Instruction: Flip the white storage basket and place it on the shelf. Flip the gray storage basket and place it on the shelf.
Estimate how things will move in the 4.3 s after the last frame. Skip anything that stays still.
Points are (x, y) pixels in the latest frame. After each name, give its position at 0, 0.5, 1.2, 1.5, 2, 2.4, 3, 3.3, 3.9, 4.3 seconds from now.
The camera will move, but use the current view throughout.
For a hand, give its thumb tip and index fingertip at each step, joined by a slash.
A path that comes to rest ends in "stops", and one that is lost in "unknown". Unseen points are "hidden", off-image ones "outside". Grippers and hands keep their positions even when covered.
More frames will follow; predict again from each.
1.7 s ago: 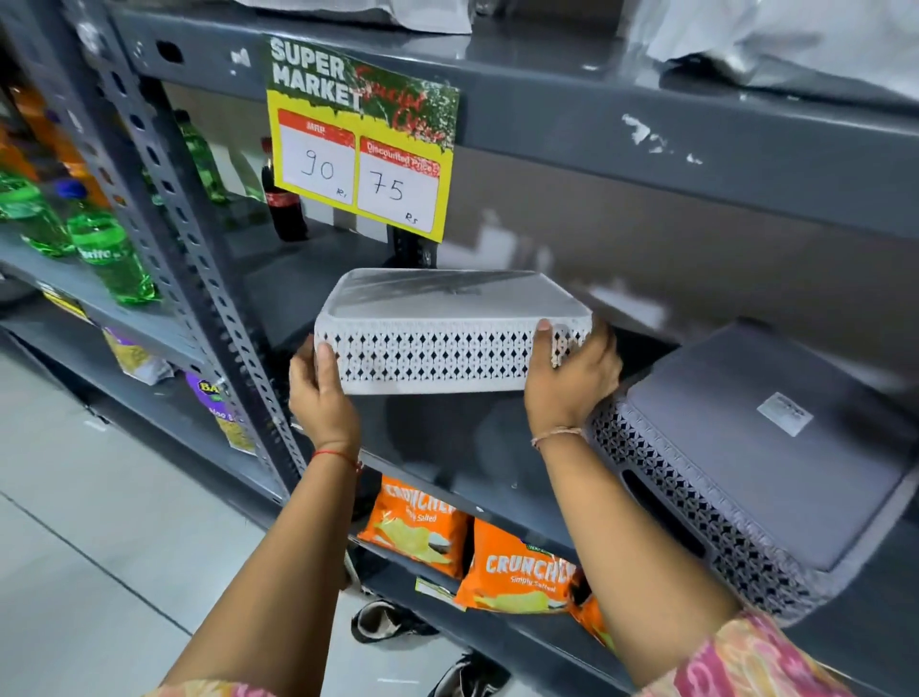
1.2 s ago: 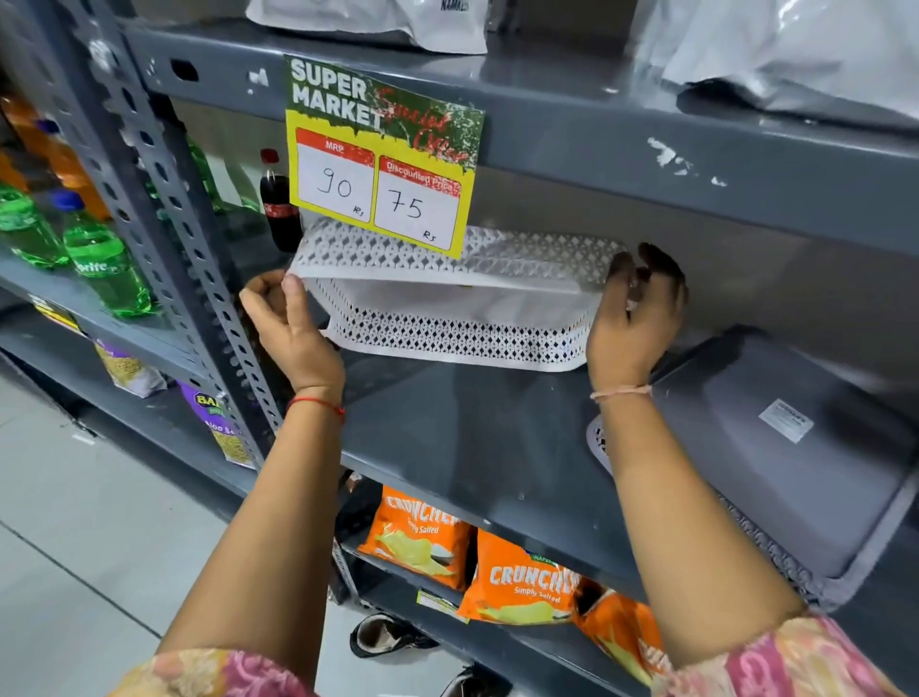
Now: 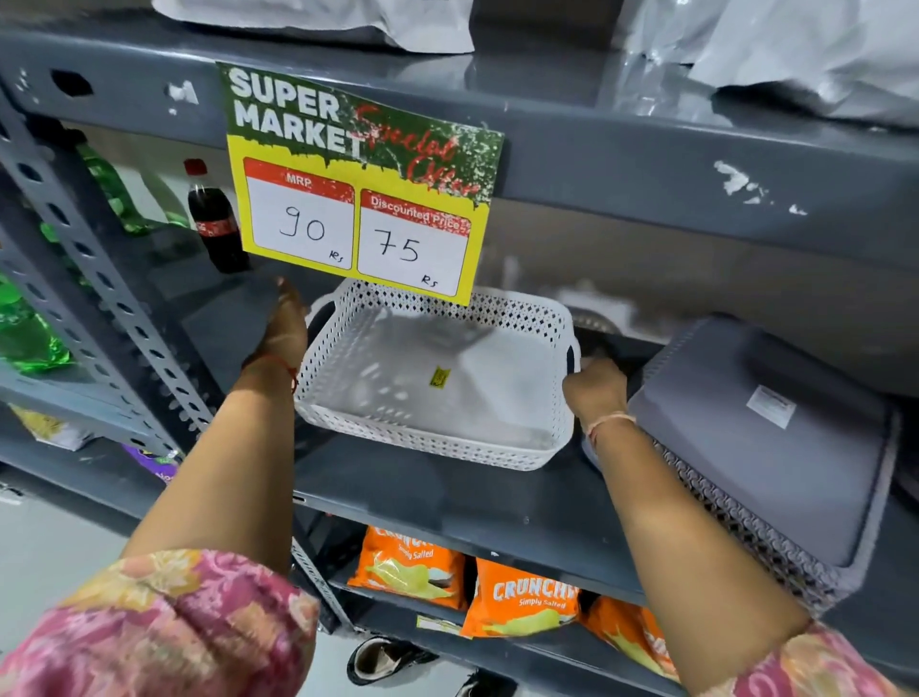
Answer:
white perforated plastic basket: (438, 377) (434, 381) (474, 388) stops
gray perforated plastic basket: (761, 446) (761, 446) (761, 446) (753, 453) (798, 424) (807, 382) (743, 412) (722, 432) (692, 426) (692, 426)
right hand: (574, 383)/(567, 383) (561, 384)/(580, 361) (855, 439)/(844, 398) (861, 404)/(886, 377) outside outside outside/(915, 384) (893, 432)/(863, 417) outside outside

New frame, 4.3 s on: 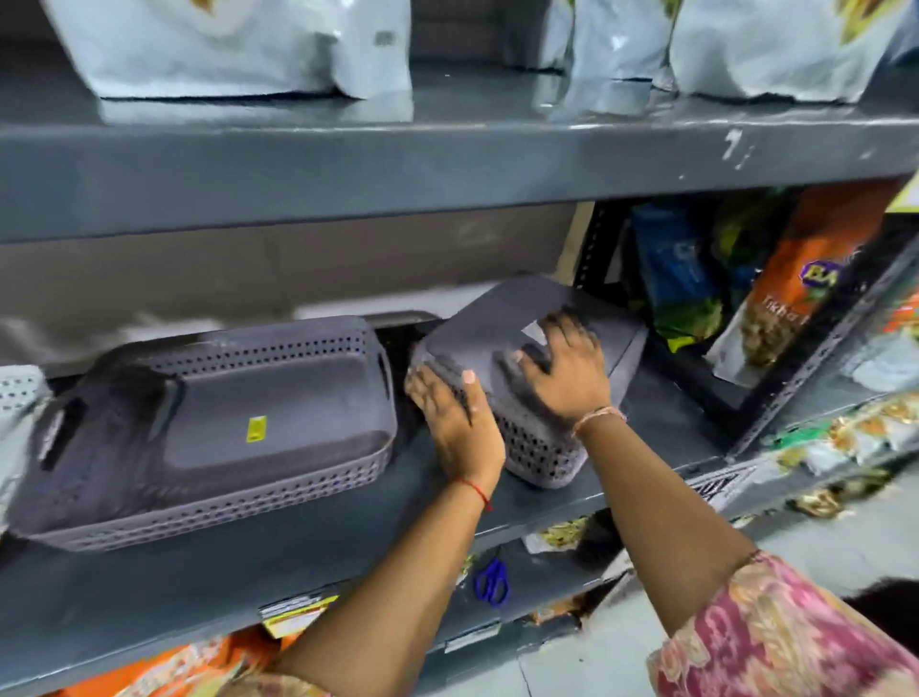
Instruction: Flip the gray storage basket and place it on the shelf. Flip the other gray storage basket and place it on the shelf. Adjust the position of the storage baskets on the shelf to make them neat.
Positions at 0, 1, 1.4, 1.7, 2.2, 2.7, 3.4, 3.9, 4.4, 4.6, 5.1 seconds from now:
white perforated plastic basket: (14, 424) (14, 424) (14, 424) (14, 424) (14, 424) (14, 424) (14, 424) (14, 424) (14, 424) outside outside
gray perforated plastic basket: (223, 431) (223, 431) (223, 431) (223, 431) (223, 431) (223, 431) (223, 431) (223, 431) (223, 431) (223, 431) (245, 423)
gray perforated plastic basket: (528, 371) (502, 380) (525, 379) (549, 312) (537, 307) (518, 361) (526, 372) (553, 363) (553, 363) (545, 366) (532, 370)
left hand: (463, 374)/(418, 365) (461, 393)/(427, 393) (445, 382)/(436, 377) (391, 337)/(431, 346) (399, 343)/(392, 328) (414, 298)/(402, 306) (419, 299)/(423, 315) (345, 348)/(305, 324) (89, 402)/outside (78, 431)/outside (64, 451)/(72, 414)
right hand: (520, 350)/(544, 323) (615, 327)/(660, 327) (669, 321)/(665, 325) unknown

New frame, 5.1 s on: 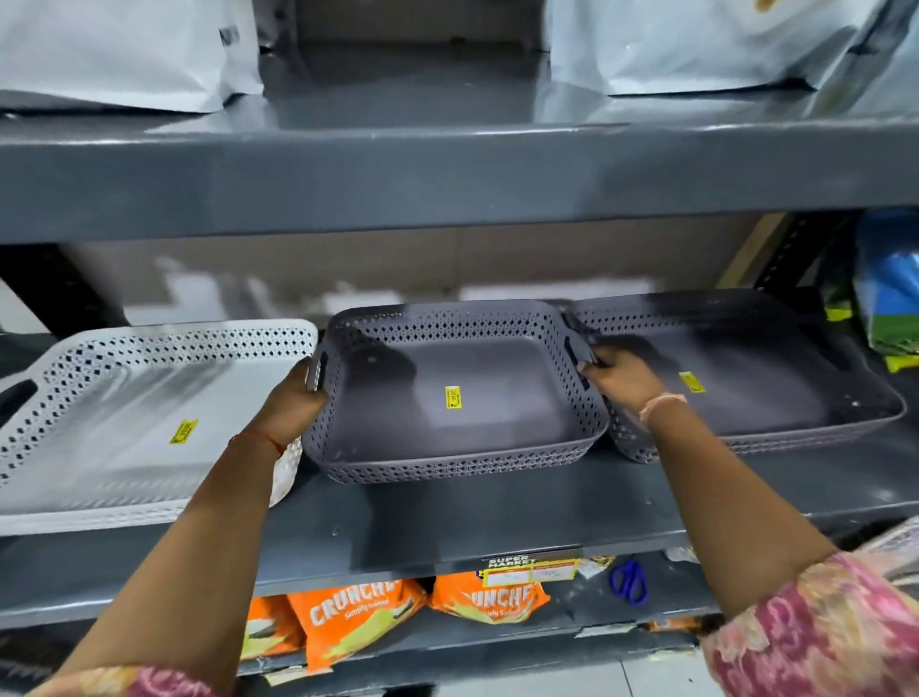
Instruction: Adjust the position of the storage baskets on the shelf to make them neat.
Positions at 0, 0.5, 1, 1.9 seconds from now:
white perforated plastic basket: (155, 423) (156, 420) (166, 402) (152, 426)
gray perforated plastic basket: (454, 391) (452, 373) (452, 365) (458, 419)
gray perforated plastic basket: (725, 374) (712, 359) (703, 352) (740, 396)
left hand: (325, 396)/(322, 365) (331, 372)/(334, 348) (342, 370)/(340, 344) (318, 433)/(326, 390)
right hand: (580, 369)/(581, 358) (575, 347)/(573, 325) (573, 349)/(562, 334) (601, 407)/(593, 369)

